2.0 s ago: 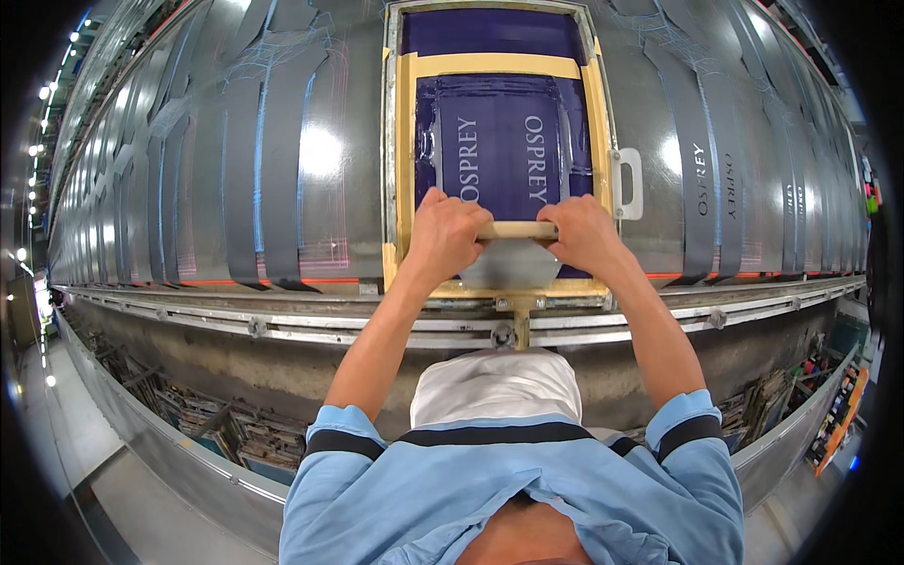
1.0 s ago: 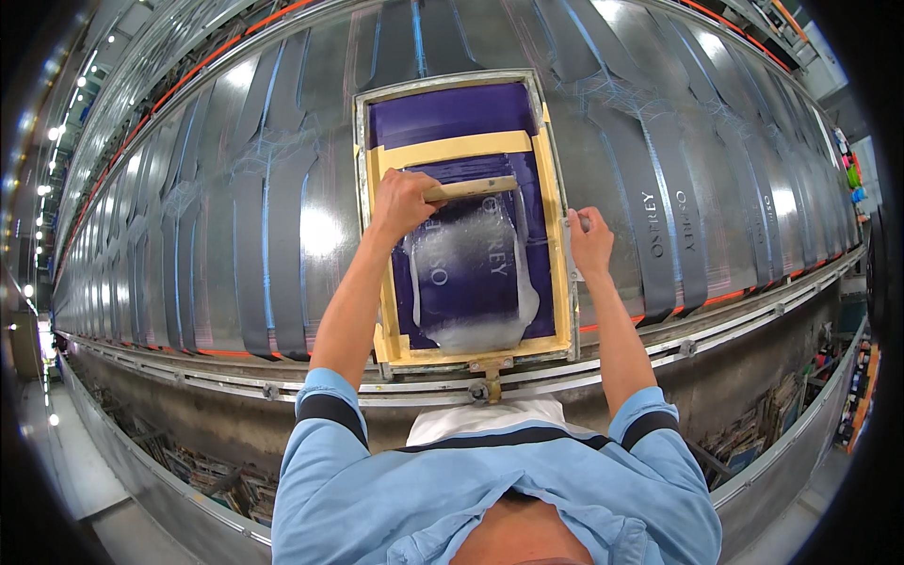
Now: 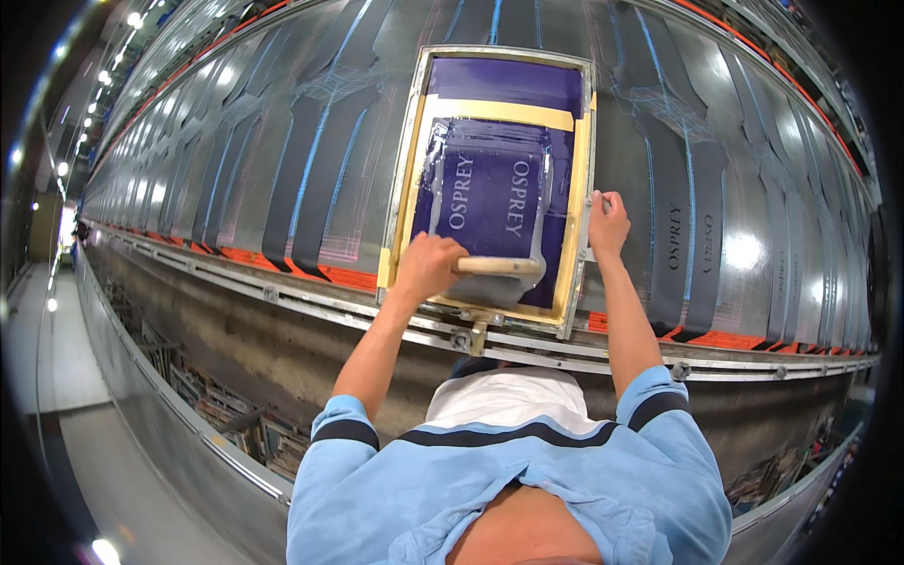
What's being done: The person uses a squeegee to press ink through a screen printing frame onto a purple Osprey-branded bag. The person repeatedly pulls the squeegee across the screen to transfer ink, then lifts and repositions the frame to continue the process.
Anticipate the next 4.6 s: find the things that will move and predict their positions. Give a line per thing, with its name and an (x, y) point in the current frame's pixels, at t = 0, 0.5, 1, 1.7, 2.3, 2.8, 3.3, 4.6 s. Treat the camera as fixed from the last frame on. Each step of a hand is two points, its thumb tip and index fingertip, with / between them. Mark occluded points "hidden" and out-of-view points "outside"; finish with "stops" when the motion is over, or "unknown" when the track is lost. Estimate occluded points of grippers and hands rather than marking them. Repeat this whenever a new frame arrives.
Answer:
wooden-handled squeegee: (487, 268) (506, 145) (495, 224) (507, 122) (488, 269) (505, 136) (506, 155) (300, 240)
purple screen printing frame: (494, 181) (496, 189) (496, 189) (496, 189) (496, 189) (496, 189) (496, 189) (329, 170)
left hand: (462, 274)/(465, 260) (477, 157)/(469, 144) (470, 228)/(466, 214) (486, 131)/(478, 118) (458, 269)/(459, 258) (485, 148)/(476, 136) (485, 167)/(480, 153) (281, 247)/(283, 234)
right hand: (596, 193)/(600, 201) (531, 153)/(542, 147) (522, 237)/(524, 222) (528, 141)/(533, 127) (513, 280)/(512, 263) (532, 156)/(536, 144) (529, 173)/(532, 161) (388, 162)/(398, 168)

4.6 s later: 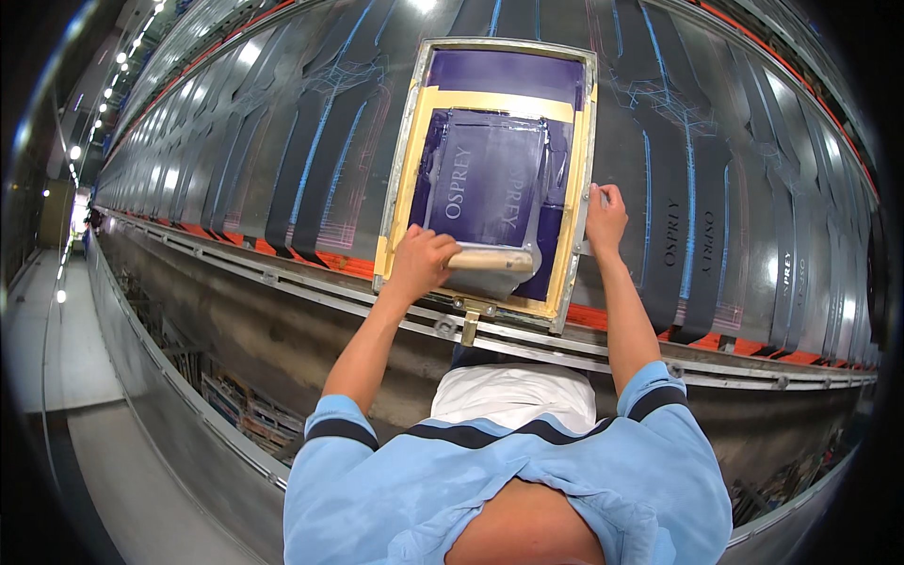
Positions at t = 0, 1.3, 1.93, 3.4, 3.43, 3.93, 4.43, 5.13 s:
wooden-handled squeegee: (482, 261) (499, 142) (501, 139) (505, 119) (505, 120) (482, 241) (482, 258) (292, 240)
purple screen printing frame: (494, 175) (493, 179) (493, 179) (493, 179) (493, 179) (493, 179) (508, 184) (330, 160)
left hand: (448, 267)/(458, 251) (478, 153)/(478, 141) (478, 145)/(476, 135) (486, 129)/(484, 116) (486, 129)/(485, 116) (457, 242)/(459, 231) (451, 260)/(460, 244) (273, 244)/(277, 232)
right hand: (595, 185)/(598, 192) (523, 164)/(527, 153) (524, 153)/(529, 143) (526, 136)/(532, 123) (526, 136)/(532, 123) (501, 253)/(508, 238) (604, 188)/(608, 197) (379, 156)/(389, 160)

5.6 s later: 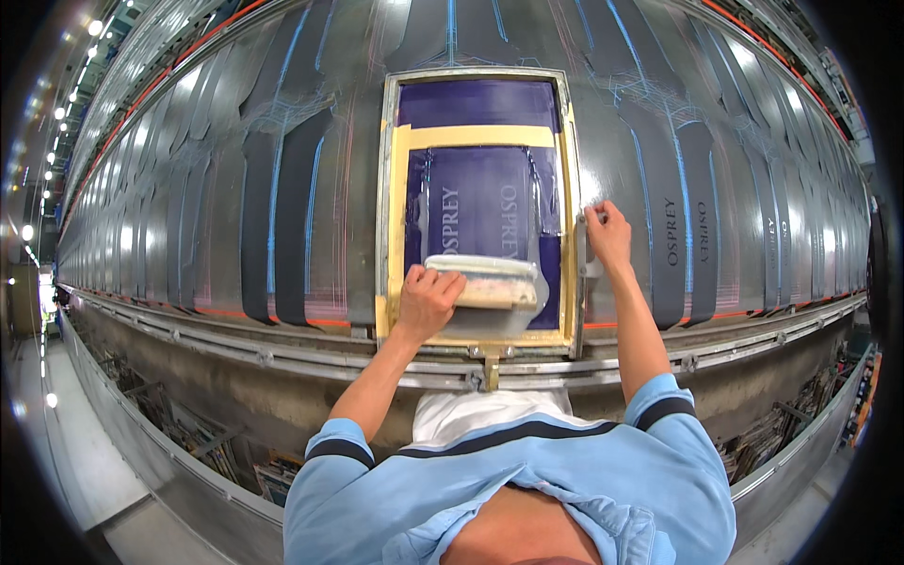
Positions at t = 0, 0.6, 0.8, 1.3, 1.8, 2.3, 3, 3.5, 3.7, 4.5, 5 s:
wooden-handled squeegee: (483, 290) (483, 152) (487, 196) (489, 193) (488, 159) (490, 289) (487, 144) (492, 304) (493, 303) (282, 301) (284, 284)
purple screen printing frame: (480, 208) (481, 208) (481, 208) (481, 208) (481, 208) (481, 208) (481, 208) (481, 208) (486, 203) (304, 206) (317, 215)
left hand: (444, 292)/(459, 278) (465, 163)/(460, 145) (465, 208)/(462, 192) (466, 203)/(464, 186) (470, 173)/(464, 155) (462, 293)/(462, 279) (471, 160)/(464, 140) (463, 307)/(465, 289) (459, 308)/(463, 289) (262, 311)/(263, 300) (262, 288)/(268, 277)
right hand: (588, 209)/(594, 214) (509, 165)/(518, 152) (512, 212)/(518, 197) (517, 203)/(524, 189) (514, 173)/(517, 158) (517, 293)/(521, 277) (514, 160)/(516, 146) (525, 278)/(533, 255) (593, 204)/(605, 203) (364, 201)/(375, 203) (374, 212)/(388, 213)

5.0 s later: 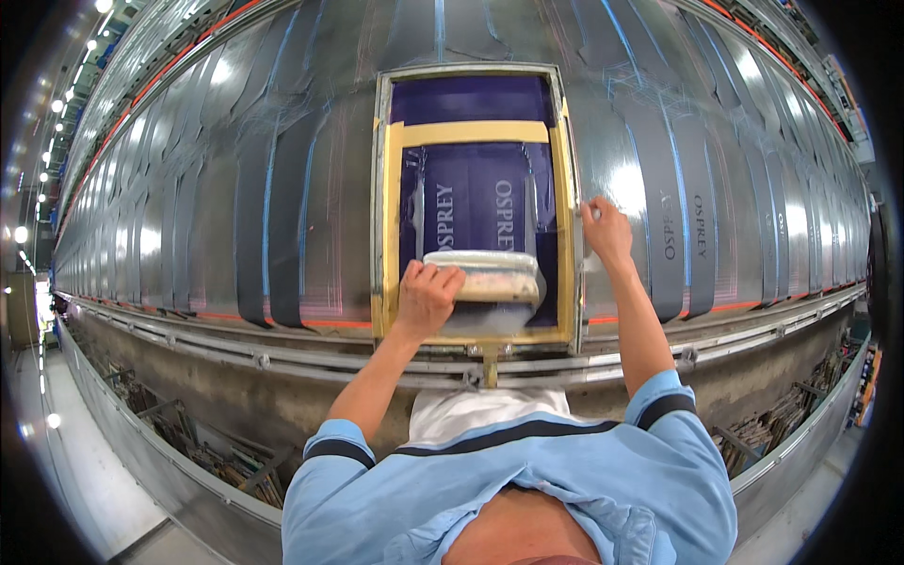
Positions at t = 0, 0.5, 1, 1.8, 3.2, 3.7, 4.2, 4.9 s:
wooden-handled squeegee: (483, 284) (479, 149) (485, 306) (484, 177) (488, 286) (480, 315) (473, 164) (480, 302)
left hand: (442, 289)/(459, 275) (458, 164)/(453, 149) (458, 310)/(461, 296) (467, 190)/(458, 180) (460, 294)/(460, 281) (447, 322)/(454, 311) (450, 173)/(450, 161) (451, 316)/(462, 295)
right hand: (584, 207)/(591, 209) (500, 162)/(510, 144) (514, 306)/(513, 292) (508, 189)/(513, 174) (504, 295)/(512, 274) (588, 195)/(595, 199) (588, 202)/(591, 209) (581, 198)/(582, 200)

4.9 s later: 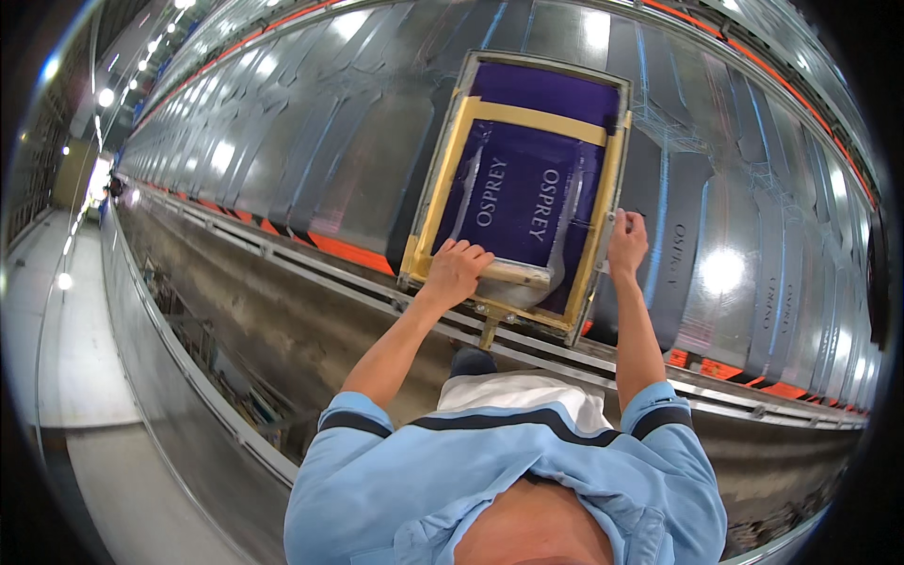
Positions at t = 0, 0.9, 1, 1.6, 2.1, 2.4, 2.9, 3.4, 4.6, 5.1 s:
wooden-handled squeegee: (501, 273) (531, 271) (510, 265) (454, 213) (521, 205) (539, 152) (527, 186) (524, 208) (531, 171) (537, 149)
left hand: (473, 277)/(488, 260) (528, 247)/(542, 258) (494, 242)/(511, 245) (451, 241)/(439, 241) (486, 200)/(498, 195) (509, 152)/(515, 142) (504, 188)/(506, 178) (495, 210)/(497, 201) (504, 173)/(503, 163) (515, 155)/(510, 143)
right hand: (620, 211)/(622, 217) (618, 211)/(621, 217) (619, 211)/(622, 216) (623, 208)/(625, 210) (623, 213)/(626, 215) (579, 157)/(594, 145) (552, 200)/(557, 190) (548, 222)/(557, 214) (554, 187)/(563, 180) (560, 166)/(565, 156)

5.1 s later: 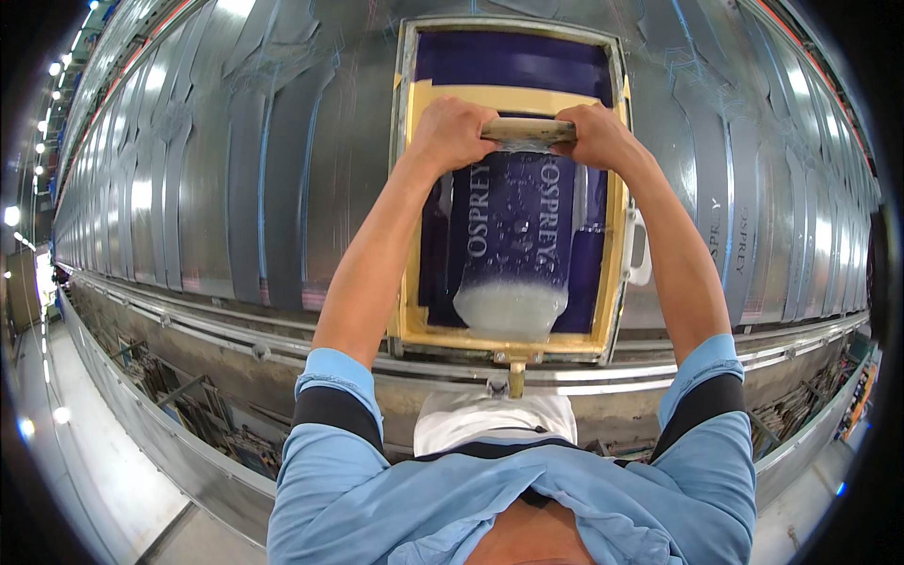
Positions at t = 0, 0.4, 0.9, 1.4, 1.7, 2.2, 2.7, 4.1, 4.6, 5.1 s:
wooden-handled squeegee: (524, 131) (522, 290) (512, 322) (513, 196) (519, 140) (516, 321) (506, 294) (524, 265) (526, 113) (519, 302)
purple screen printing frame: (508, 189) (508, 189) (507, 172) (507, 170) (506, 174) (515, 180) (502, 180) (510, 187) stops
left hand: (496, 145)/(486, 128) (489, 293)/(493, 279) (476, 330)/(486, 319) (478, 211)/(487, 196) (488, 147)/(489, 136) (474, 324)/(490, 313) (469, 301)/(481, 288) (490, 271)/(486, 261) (501, 129)/(490, 111) (483, 308)/(486, 297)
right hand: (558, 150)/(561, 132) (544, 309)/(555, 271) (634, 182)/(636, 184) (638, 194)/(639, 198) (640, 198)/(641, 203) (649, 185)/(651, 187) (628, 193)/(626, 198) (551, 277)/(553, 259) (555, 131)/(558, 112) (542, 315)/(545, 294)

